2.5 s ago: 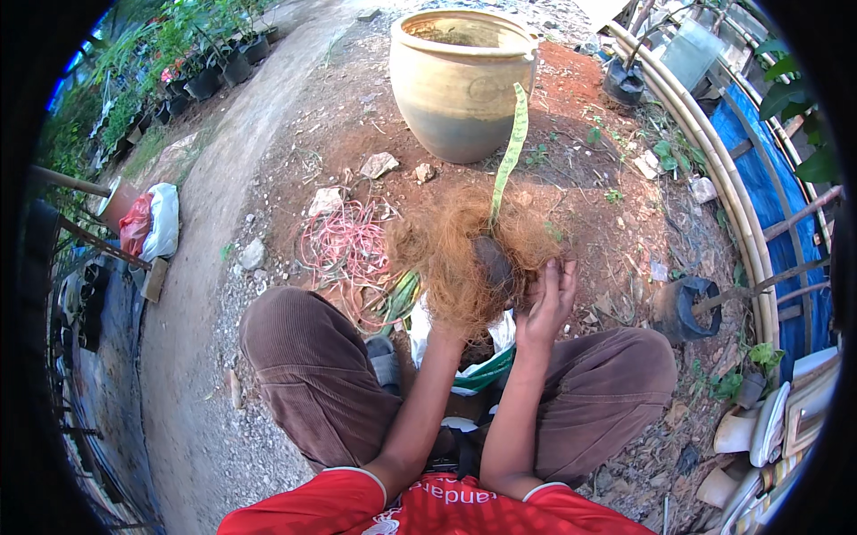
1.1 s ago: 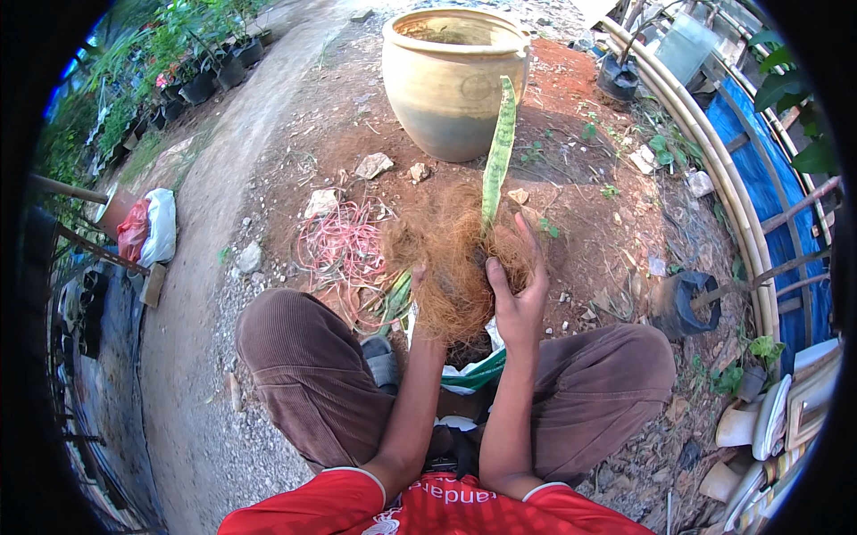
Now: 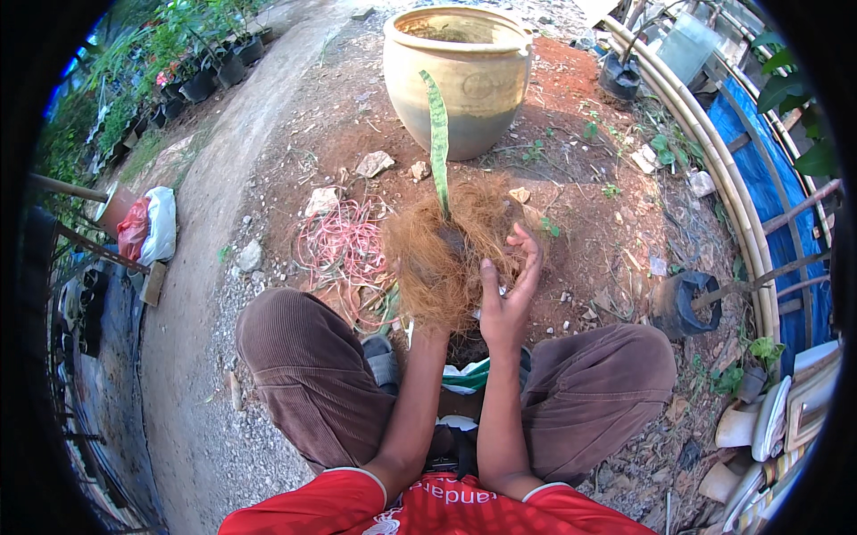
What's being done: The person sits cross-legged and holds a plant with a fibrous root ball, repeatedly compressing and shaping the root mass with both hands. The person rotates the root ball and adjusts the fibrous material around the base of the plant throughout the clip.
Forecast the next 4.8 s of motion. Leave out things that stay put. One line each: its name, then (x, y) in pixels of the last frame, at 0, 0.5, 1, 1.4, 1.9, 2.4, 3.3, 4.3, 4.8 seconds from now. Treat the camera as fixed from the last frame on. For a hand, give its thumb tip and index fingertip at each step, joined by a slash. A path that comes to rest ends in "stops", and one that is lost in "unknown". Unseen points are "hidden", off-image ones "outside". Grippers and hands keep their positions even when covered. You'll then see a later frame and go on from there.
snake plant with coconut-fiber root ball: (449, 261) (428, 256) (427, 256) (464, 272) (469, 265) (479, 293) (477, 287) (480, 282) (470, 276)
left hand: (404, 258)/(421, 234) (389, 255)/(424, 225) (387, 258)/(419, 224) (435, 264)/(470, 239) (459, 267)/(458, 233) (473, 301)/(487, 251) (435, 276)/(469, 243) (465, 260)/(454, 219) (433, 241)/(454, 231)
right hand: (488, 260)/(511, 231) (432, 280)/(465, 224) (461, 280)/(489, 228) (491, 266)/(497, 249) (478, 273)/(479, 258) (513, 271)/(514, 245) (522, 267)/(521, 256) (489, 296)/(499, 247) (489, 305)/(503, 234)

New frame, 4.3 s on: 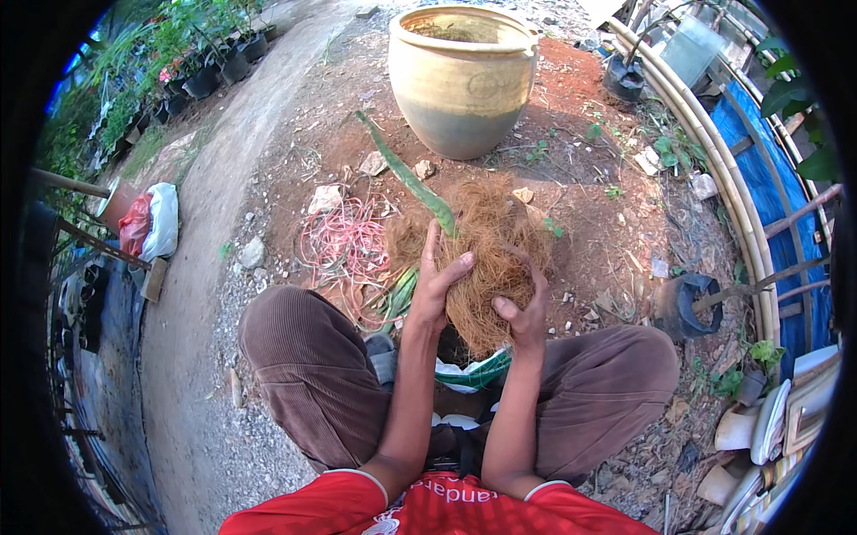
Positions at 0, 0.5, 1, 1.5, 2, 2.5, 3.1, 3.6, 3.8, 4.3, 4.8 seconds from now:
snake plant with coconut-fiber root ball: (485, 281) (476, 275) (482, 275) (445, 253) (469, 264) (499, 275) (489, 277) (496, 280) (477, 275) stops
left hand: (471, 259)/(460, 218) (439, 240)/(459, 230) (456, 246)/(463, 223) (388, 231)/(415, 217) (420, 239)/(449, 228) (450, 235)/(474, 232) (441, 230)/(467, 234) (454, 234)/(477, 234) (434, 233)/(461, 232) (435, 231)/(463, 232) (443, 233)/(465, 238)
right hand: (494, 296)/(505, 246) (495, 305)/(509, 233) (506, 279)/(504, 241) (530, 265)/(505, 225) (446, 316)/(527, 225) (548, 262)/(534, 239) (547, 258)/(529, 245) (538, 256)/(515, 245) (525, 258)/(513, 241) (518, 262)/(510, 238) (511, 269)/(521, 233)

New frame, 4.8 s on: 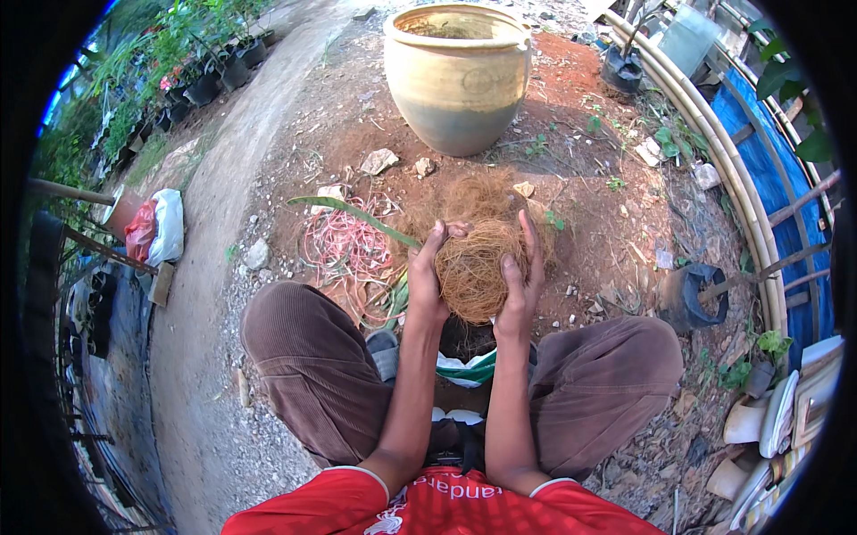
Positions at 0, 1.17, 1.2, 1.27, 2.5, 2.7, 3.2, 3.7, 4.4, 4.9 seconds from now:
left hand: (438, 226)/(460, 231) (445, 234)/(459, 234) (452, 241)/(463, 235) (464, 249)/(469, 236) (450, 236)/(466, 220) (438, 227)/(459, 216) (450, 233)/(463, 223) (439, 227)/(463, 233) (450, 228)/(469, 236) (425, 222)/(449, 223)
right hand: (506, 259)/(515, 223) (500, 260)/(498, 235) (504, 260)/(500, 237) (512, 258)/(505, 239) (523, 251)/(497, 232) (514, 256)/(505, 232) (504, 257)/(506, 231) (512, 259)/(505, 238) (516, 253)/(494, 237) (472, 274)/(501, 233)

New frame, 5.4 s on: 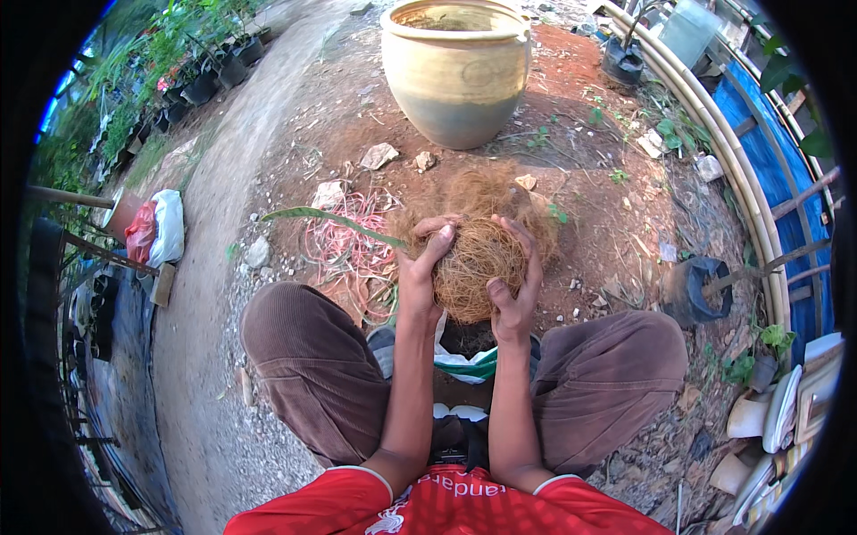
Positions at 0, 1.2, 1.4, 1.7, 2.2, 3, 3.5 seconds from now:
left hand: (448, 233)/(453, 226) (449, 233)/(480, 253) (428, 216)/(456, 236) (438, 222)/(468, 238) (447, 226)/(469, 232) (453, 229)/(477, 244) (440, 221)/(463, 226)
right hand: (492, 268)/(503, 229) (528, 252)/(504, 236) (512, 261)/(500, 233) (512, 250)/(497, 230) (524, 249)/(497, 229) (516, 253)/(499, 233) (515, 250)/(494, 230)

